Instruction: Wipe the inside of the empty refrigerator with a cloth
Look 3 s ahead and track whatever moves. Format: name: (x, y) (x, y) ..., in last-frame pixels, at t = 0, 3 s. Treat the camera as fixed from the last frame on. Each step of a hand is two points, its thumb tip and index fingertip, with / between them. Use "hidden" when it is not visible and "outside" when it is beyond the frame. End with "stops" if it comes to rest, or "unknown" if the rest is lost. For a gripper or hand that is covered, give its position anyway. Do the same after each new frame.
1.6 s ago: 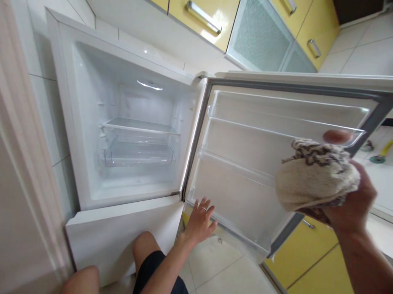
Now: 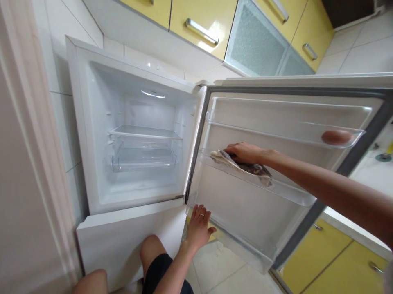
cream and brown patterned cloth: (242, 166) (189, 149)
right hand: (231, 158)/(224, 157) (187, 139)/(182, 125)

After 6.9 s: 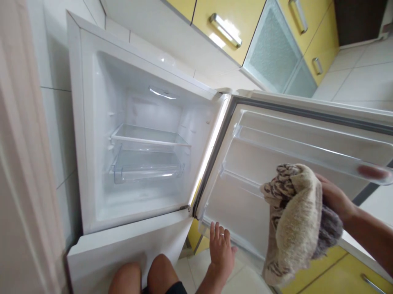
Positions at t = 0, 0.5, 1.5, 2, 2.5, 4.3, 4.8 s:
cream and brown patterned cloth: hidden hidden (354, 260) (325, 275) (265, 249) (206, 177) (228, 158)
white refrigerator door with clear shelves: (276, 180) (279, 176) (273, 175) (279, 175) (309, 190) stops
left hand: (233, 246)/(228, 233) (231, 245)/(229, 231) (228, 243)/(224, 229) (232, 245)/(229, 228) outside/(265, 288) (209, 170)/(209, 173) (231, 149)/(222, 145)

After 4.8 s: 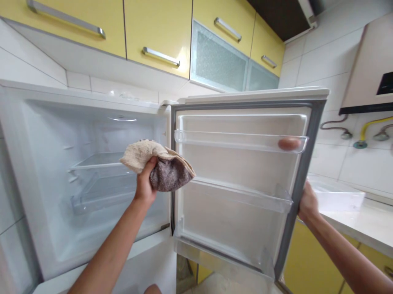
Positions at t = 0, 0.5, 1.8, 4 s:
cream and brown patterned cloth: (158, 166) (201, 157) (201, 158) (248, 107)
white refrigerator door with clear shelves: (233, 181) (238, 183) (243, 199) (234, 198)
left hand: (154, 157)/(154, 154) (194, 149)/(196, 146) (193, 149)/(189, 145) (250, 126)/(256, 97)
right hand: (299, 176)/(295, 182) (304, 180)/(298, 189) (318, 188)/(305, 198) (325, 198)/(312, 207)

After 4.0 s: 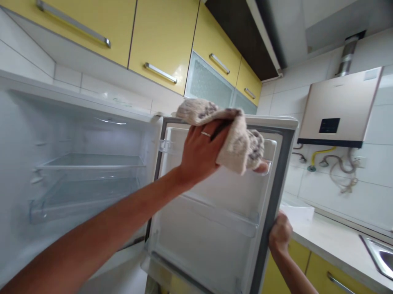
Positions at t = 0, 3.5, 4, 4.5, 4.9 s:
cream and brown patterned cloth: (227, 133) (121, 177) (96, 225) (62, 261) (72, 279)
white refrigerator door with clear shelves: (212, 204) hidden (198, 188) stops
left hand: (228, 147)/(233, 127) (112, 166)/(114, 165) (85, 213)/(84, 213) (43, 263)/(37, 260) (59, 275)/(60, 268)

